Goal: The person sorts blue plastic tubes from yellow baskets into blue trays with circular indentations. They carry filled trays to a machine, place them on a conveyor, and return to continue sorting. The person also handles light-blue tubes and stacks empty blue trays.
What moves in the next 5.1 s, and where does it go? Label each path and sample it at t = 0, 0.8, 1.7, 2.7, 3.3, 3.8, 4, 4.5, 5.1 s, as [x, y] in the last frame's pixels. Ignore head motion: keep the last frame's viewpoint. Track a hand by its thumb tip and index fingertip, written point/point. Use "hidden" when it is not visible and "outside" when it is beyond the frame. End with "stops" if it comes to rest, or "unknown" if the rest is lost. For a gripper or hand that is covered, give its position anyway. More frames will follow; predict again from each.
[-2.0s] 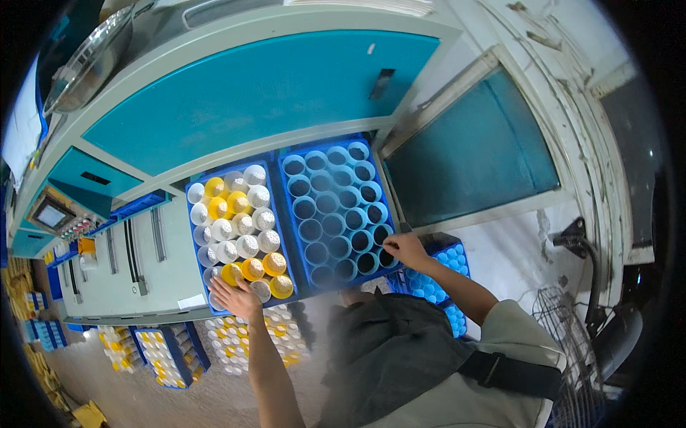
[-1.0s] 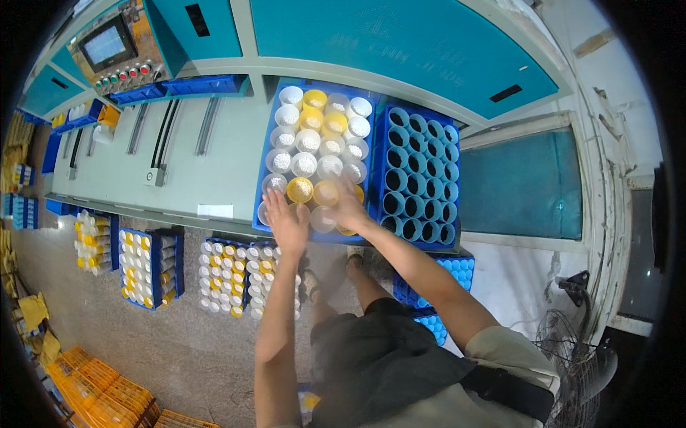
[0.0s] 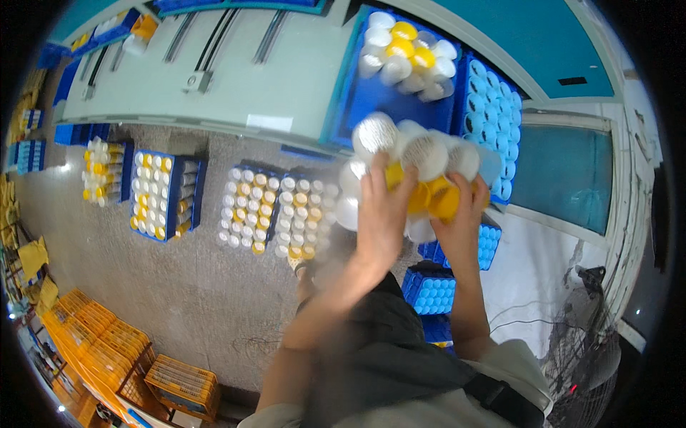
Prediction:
bunch of white and yellow cups: [416, 182] [302, 244] stops
bunch of white and yellow cups: [408, 56] [408, 56] [408, 56] [416, 182] [313, 205] [310, 202] stops
left hand: [399, 196]/[410, 164] [283, 254]/[289, 238] [346, 166]/[349, 146] [403, 189]/[413, 160] [303, 222]/[304, 203] [301, 213]/[301, 190] [301, 221]/[292, 202] [300, 269]/[290, 253] [344, 237]/[339, 220]
right hand: [436, 216]/[451, 176] [321, 257]/[325, 238] [368, 203]/[373, 182] [436, 209]/[452, 172] [322, 224]/[327, 202] [323, 214]/[324, 197] [323, 216]/[324, 200] [332, 218]/[338, 206] [508, 196]/[491, 189]

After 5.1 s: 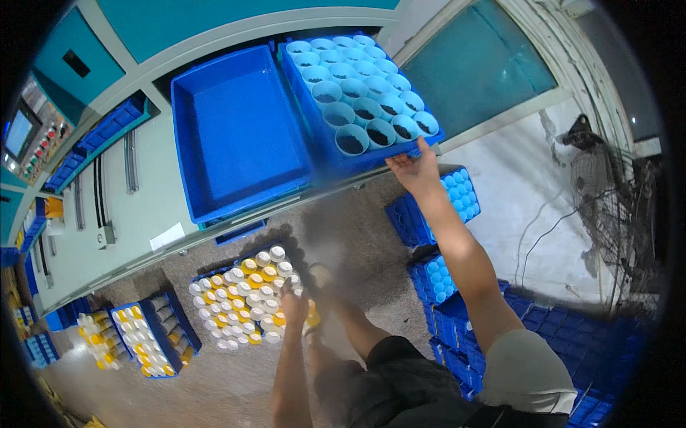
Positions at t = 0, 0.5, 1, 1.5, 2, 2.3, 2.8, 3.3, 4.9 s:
blue tray of dark-filled blue cups: [359, 98] [404, 224] [381, 312] [368, 279] [370, 253] stops
blue plastic tray: [238, 134] [238, 134] [238, 134] [238, 134] [238, 134] [242, 134] [386, 340] outside outside
left hand: [303, 291]/[289, 278] [380, 272]/[358, 258] [360, 326]/[353, 327] [347, 292]/[339, 289] [328, 276]/[327, 266] [228, 163]/[237, 159] [305, 345]/[305, 347] outside outside
right hand: [420, 135]/[402, 143] [439, 284]/[432, 280] [408, 341]/[405, 342] [390, 304]/[383, 308] [401, 332]/[395, 331] [389, 390]/[385, 389] [326, 418]/[326, 413] outside outside

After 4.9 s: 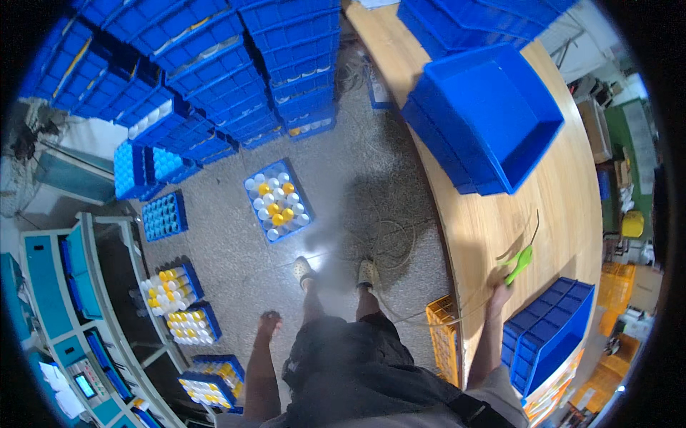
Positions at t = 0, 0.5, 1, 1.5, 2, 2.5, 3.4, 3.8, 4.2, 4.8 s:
green air blow gun: [520, 263] [369, 284] [281, 256] [206, 289] [216, 225] [195, 232] [237, 331] [233, 303] [220, 248] [222, 228]
blue tray of white and yellow cups: [278, 200] [278, 200] [266, 226] [229, 283] [231, 275] [226, 275] [232, 293] [228, 295] [226, 295] [219, 295]
left hand: [278, 316]/[278, 316] [283, 239]/[288, 242] [261, 247]/[262, 251] [238, 316]/[233, 319] [246, 326]/[245, 326] [241, 326]/[244, 327] [243, 328]/[248, 331] [249, 336]/[256, 338] [255, 341]/[262, 344] [255, 351]/[254, 347]
right hand: [500, 275]/[502, 273] [376, 299]/[379, 291] [306, 278]/[313, 271] [250, 297]/[258, 282] [255, 218]/[260, 198] [233, 215]/[240, 197] [274, 301]/[270, 285] [267, 278]/[268, 262] [248, 230]/[249, 213] [250, 213]/[254, 198]

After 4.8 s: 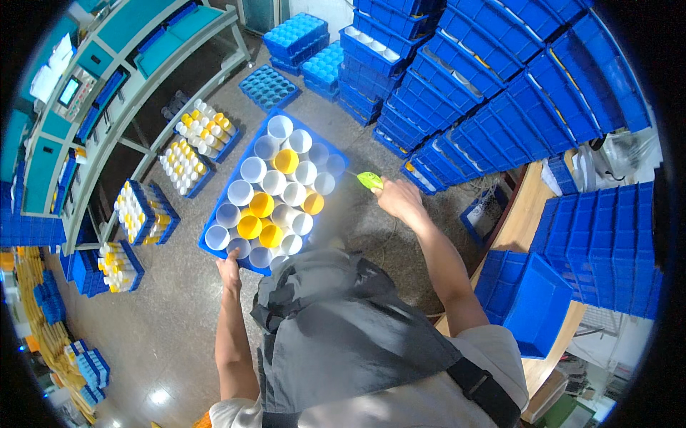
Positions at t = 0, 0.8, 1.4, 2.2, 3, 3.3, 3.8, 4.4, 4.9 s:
green air blow gun: [370, 181] [319, 191] [235, 114] [243, 39] [281, 99] [312, 141] [335, 156] [316, 125] [287, 124]
blue tray of white and yellow cups: [274, 193] [243, 179] [207, 137] [186, 92] [154, 50] stops
blue tray of light-blue cups: [325, 65] [325, 65] [325, 65] [325, 65] [325, 65] [325, 65] [331, 60] [255, 25] [193, 17]
left hand: [235, 249]/[236, 246] [218, 221]/[219, 225] [186, 165]/[187, 174] [159, 126]/[160, 129] [195, 66]/[198, 70] [275, 93]/[278, 97] [317, 66]/[317, 72] [241, 52]/[240, 54] [200, 19]/[205, 25]
right hand: [375, 190]/[384, 184] [326, 196]/[337, 190] [235, 117]/[249, 113] [245, 38]/[255, 36] [276, 98]/[288, 105] [305, 137]/[312, 149] [328, 153]/[334, 162] [314, 121]/[317, 132] [278, 125]/[286, 134]

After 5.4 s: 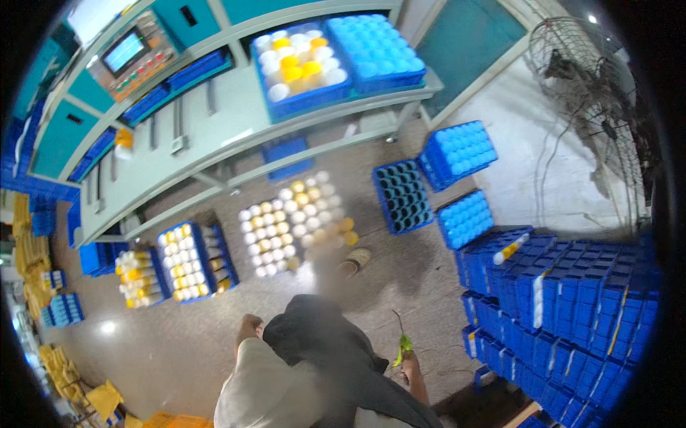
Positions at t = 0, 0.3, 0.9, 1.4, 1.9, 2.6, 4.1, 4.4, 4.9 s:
green air blow gun: [404, 345] [375, 368] [298, 324] [270, 337] [311, 406] [451, 401] outside outside outside
left hand: [264, 319]/[262, 320] [218, 293]/[216, 293] [151, 106]/[133, 90] [166, 84]/[159, 75] [280, 376]/[287, 369] [434, 388]/[429, 380] outside outside outside
right hand: [400, 351]/[400, 355] [377, 363]/[379, 366] [289, 330]/[300, 329] [263, 339]/[273, 342] [311, 393]/[313, 382] outside outside outside outside

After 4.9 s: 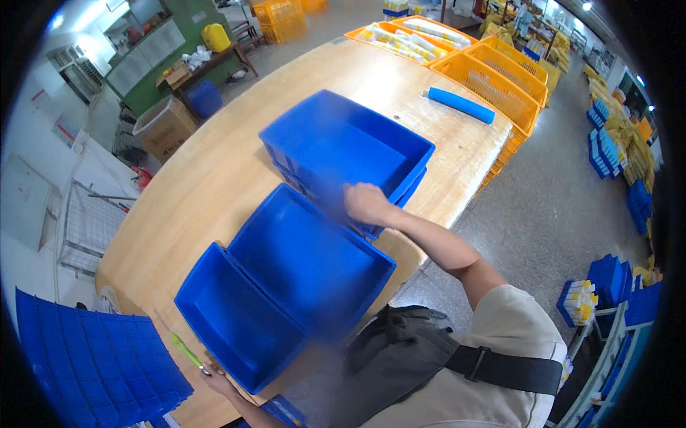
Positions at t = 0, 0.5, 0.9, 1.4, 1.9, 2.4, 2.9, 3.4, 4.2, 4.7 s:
blue plastic tray: [311, 260] [323, 246] [305, 223] [426, 145] [469, 104] [469, 104] hidden hidden hidden hidden
green air blow gun: [184, 350] [200, 340] [200, 340] hidden hidden hidden hidden hidden hidden hidden
empty blue plastic tray: [348, 152] [395, 98] [469, 116] stops
empty blue plastic tray: [338, 198] [338, 198] [341, 185] [400, 201] [435, 156] [435, 156] [435, 156] [435, 156] hidden hidden
short blue tube of nested cups: [461, 105] [461, 105] [461, 105] [461, 105] [462, 102] [471, 95] [457, 72] [433, 71] [442, 72] [442, 72]
left hand: [203, 363]/[206, 368] [290, 299]/[261, 298] [262, 287]/[244, 290] [312, 273]/[291, 290] [317, 283]/[298, 303] [358, 246]/[346, 265] [428, 151]/[413, 156] [428, 174]/[418, 174] [500, 82]/[494, 75] [517, 93]/[511, 88]
right hand: [352, 199]/[352, 194] [419, 120]/[421, 113] [395, 164]/[400, 155] [461, 183]/[464, 175] [471, 111]/[472, 100] [484, 109]/[483, 100] [470, 88]/[468, 77] [440, 83]/[435, 71] [513, 98]/[514, 99] [517, 113]/[517, 109]

